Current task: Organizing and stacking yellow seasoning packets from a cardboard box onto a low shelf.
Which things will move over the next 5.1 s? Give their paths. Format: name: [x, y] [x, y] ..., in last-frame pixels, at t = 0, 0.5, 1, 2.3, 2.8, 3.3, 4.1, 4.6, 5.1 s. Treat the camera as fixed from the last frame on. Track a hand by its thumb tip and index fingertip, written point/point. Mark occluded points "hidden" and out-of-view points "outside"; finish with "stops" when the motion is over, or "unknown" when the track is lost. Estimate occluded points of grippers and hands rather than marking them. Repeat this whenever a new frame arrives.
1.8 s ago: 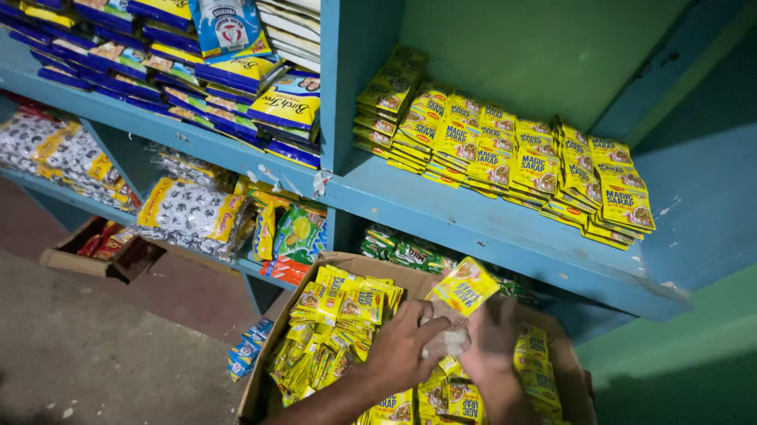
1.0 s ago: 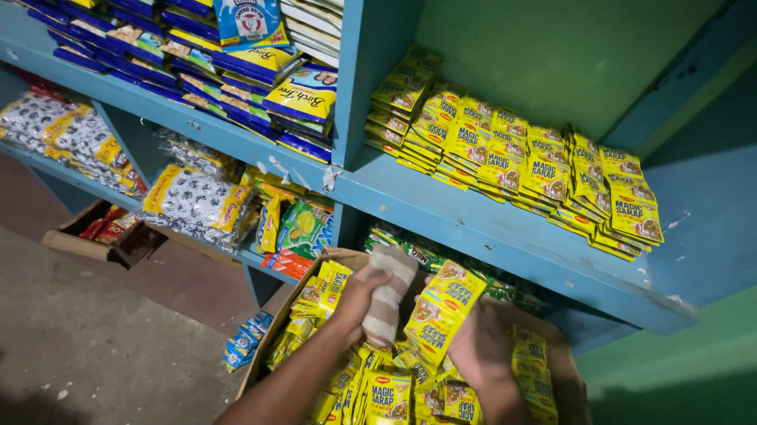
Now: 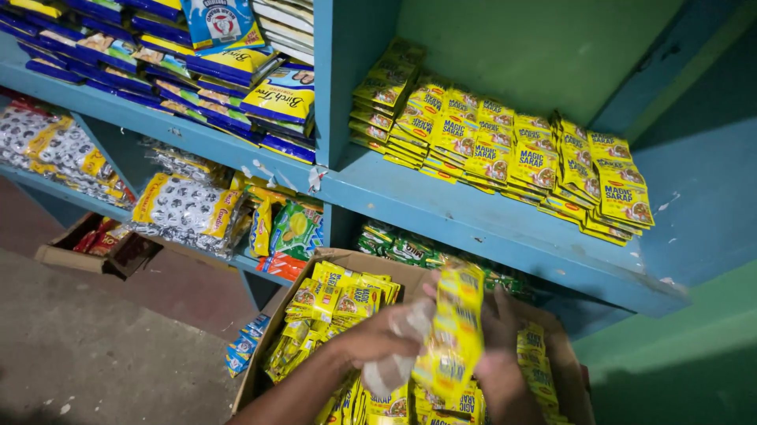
strip of yellow Magic Sarap sachets: [453, 331] [444, 321] [437, 344] [420, 337] [455, 292] [455, 295] [444, 323] [421, 338] [455, 314]
beige wiping cloth: [396, 352] [395, 307] [435, 306] [412, 299] [437, 324] [438, 330] [416, 302] [418, 297] [410, 305]
left hand: [418, 352]/[440, 313] [402, 303]/[408, 282] [432, 337]/[439, 293] [413, 315]/[422, 284] [437, 353]/[457, 321] [433, 356]/[449, 327] [416, 326]/[430, 302] [413, 317]/[420, 288] [416, 306]/[426, 288]
right hand: [503, 285]/[448, 272] [503, 289]/[458, 271] [471, 305]/[431, 290] [465, 312]/[409, 300] [511, 303]/[445, 284] [507, 305]/[443, 282] [509, 302]/[448, 281] [461, 309]/[407, 301] [509, 294]/[458, 272]

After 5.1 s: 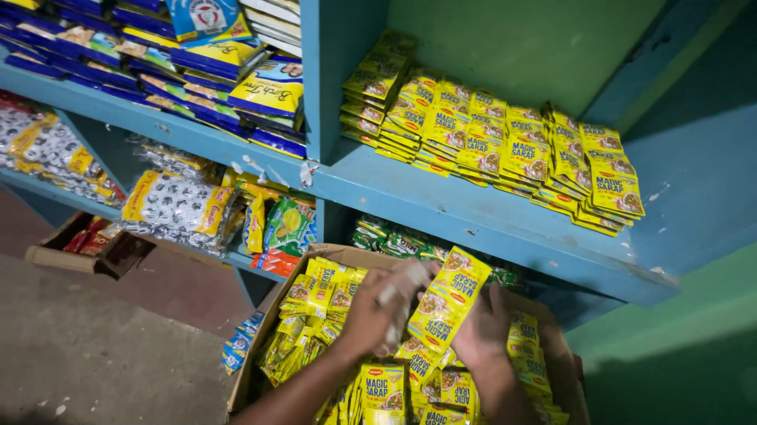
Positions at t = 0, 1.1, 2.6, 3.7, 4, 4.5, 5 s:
strip of yellow Magic Sarap sachets: [447, 302] [435, 314] [452, 298] [435, 312] [453, 320] [438, 324] [434, 302]
beige wiping cloth: [402, 295] [394, 294] [381, 283] [385, 286] [392, 354] [388, 354] [395, 289]
left hand: [408, 296]/[417, 277] [386, 281]/[396, 251] [389, 285]/[376, 253] [387, 283]/[389, 261] [420, 343]/[436, 333] [427, 343]/[433, 330] [402, 299]/[393, 275]
right hand: [500, 281]/[450, 261] [496, 290]/[434, 271] [505, 283]/[470, 251] [498, 289]/[435, 262] [519, 278]/[461, 251] [469, 275]/[431, 271] [479, 277]/[441, 263]

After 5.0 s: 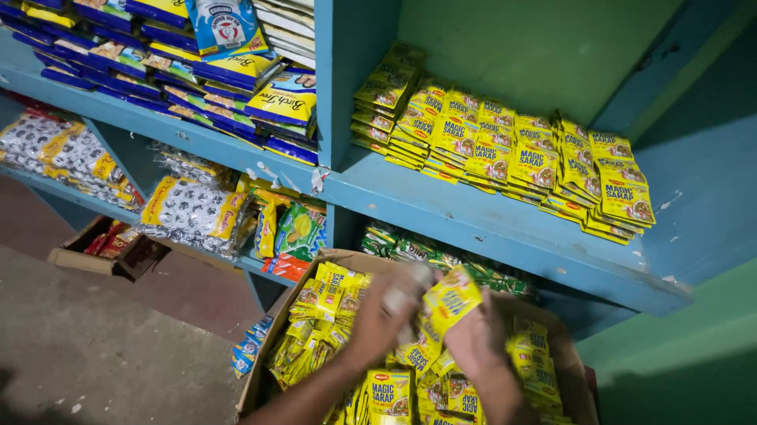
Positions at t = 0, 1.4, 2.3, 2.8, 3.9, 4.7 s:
strip of yellow Magic Sarap sachets: [444, 309] [437, 330] [466, 326] [435, 332] [418, 331] [435, 323]
beige wiping cloth: [405, 295] [420, 305] [390, 368] [389, 354] [404, 286] [422, 300]
left hand: [412, 305]/[403, 282] [421, 323]/[430, 301] [426, 371]/[433, 362] [422, 340]/[434, 325] [400, 300]/[406, 274] [420, 325]/[427, 288]
right hand: [488, 286]/[451, 271] [464, 300]/[429, 283] [522, 287]/[474, 261] [471, 287]/[427, 297] [470, 300]/[415, 291] [477, 304]/[425, 289]

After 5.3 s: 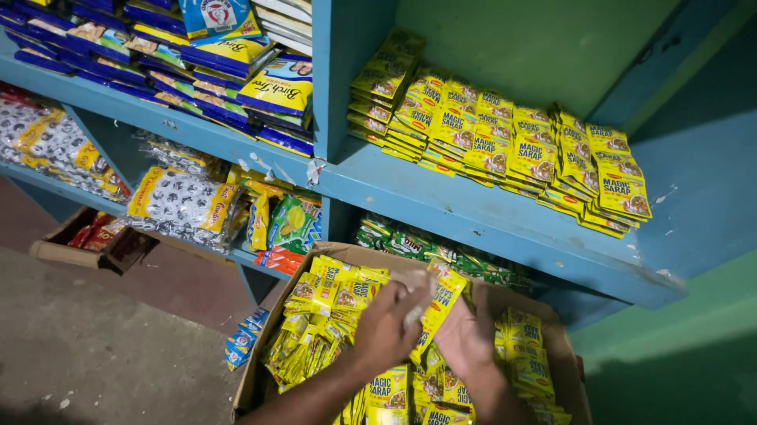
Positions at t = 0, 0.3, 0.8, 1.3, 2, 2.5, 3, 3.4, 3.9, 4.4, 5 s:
strip of yellow Magic Sarap sachets: [438, 305] [449, 280] [441, 292] [422, 306] [444, 285] [444, 287] [433, 309] [451, 306] [450, 299] [456, 291] [456, 288]
beige wiping cloth: [413, 297] [433, 313] [422, 300] [416, 287] [448, 322] [452, 326] [420, 298] [434, 298] [428, 301] [438, 313] [440, 311]
left hand: [413, 321]/[425, 289] [429, 334]/[445, 308] [422, 319]/[428, 285] [420, 308]/[423, 277] [444, 346]/[455, 310] [444, 351]/[458, 317] [419, 318]/[428, 287] [428, 324]/[439, 294] [424, 326]/[438, 298] [432, 339]/[452, 314] [432, 338]/[452, 315]
right hand: [490, 287]/[434, 271] [496, 282]/[441, 269] [471, 291]/[431, 272] [443, 307]/[418, 282] [455, 302]/[420, 294] [463, 302]/[420, 294] [456, 303]/[427, 279] [482, 302]/[445, 277] [490, 299]/[441, 275] stops

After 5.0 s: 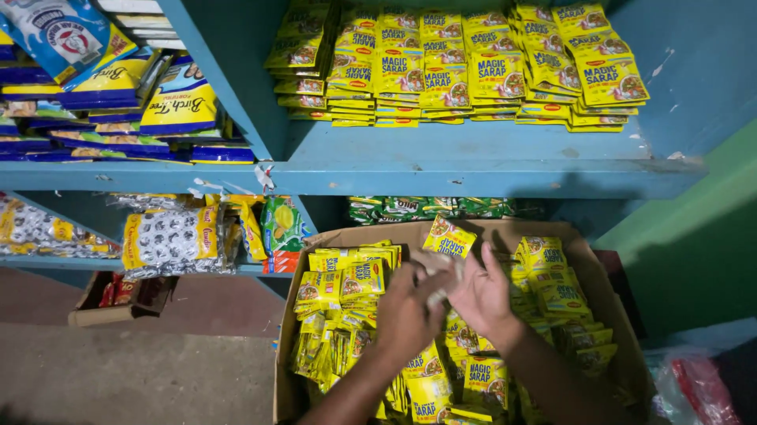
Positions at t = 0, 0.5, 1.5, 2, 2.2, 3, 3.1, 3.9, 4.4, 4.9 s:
strip of yellow Magic Sarap sachets: [448, 243] [443, 278] [433, 280] [438, 268] [421, 274] [420, 243] [425, 275] [431, 237] [438, 246] [436, 246]
beige wiping cloth: [435, 274] [396, 294] [385, 311] [373, 274] [363, 252] [417, 267] [404, 258] [420, 264] [401, 259] [397, 257]
left hand: [436, 302]/[448, 274] [405, 286]/[417, 261] [415, 303]/[423, 290] [368, 251]/[377, 253] [360, 243]/[352, 227] [419, 295]/[431, 265] [404, 281]/[411, 249] [419, 292]/[432, 264] [405, 283]/[411, 255] [400, 281]/[404, 255]
right hand: [488, 242]/[436, 237] [520, 243]/[431, 233] [451, 270]/[433, 239] [460, 263]/[445, 224] [440, 269]/[430, 237] [444, 269]/[415, 253] [438, 272]/[414, 246] [466, 245]/[422, 238] [486, 237]/[439, 223] [476, 244]/[437, 225]

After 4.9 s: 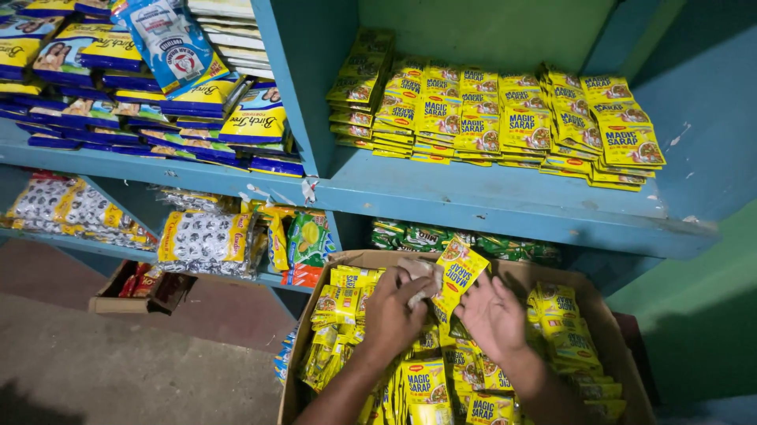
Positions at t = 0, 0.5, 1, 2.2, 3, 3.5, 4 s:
strip of yellow Magic Sarap sachets: [458, 275] [435, 300] [473, 266] [457, 282] [461, 277] [452, 276] [439, 299]
beige wiping cloth: [420, 281] [409, 275] [446, 300] [408, 282] [441, 293] [438, 296] [415, 278]
left hand: [420, 304]/[427, 279] [412, 296]/[415, 267] [442, 328]/[457, 300] [408, 287]/[406, 260] [439, 326]/[448, 286] [437, 324]/[445, 288] [421, 306]/[419, 267]
right hand: [496, 277]/[459, 256] [460, 301]/[434, 278] [502, 279]/[470, 252] [482, 282]/[463, 255] [472, 285]/[441, 271] [480, 283]/[430, 279] [482, 282]/[430, 277]

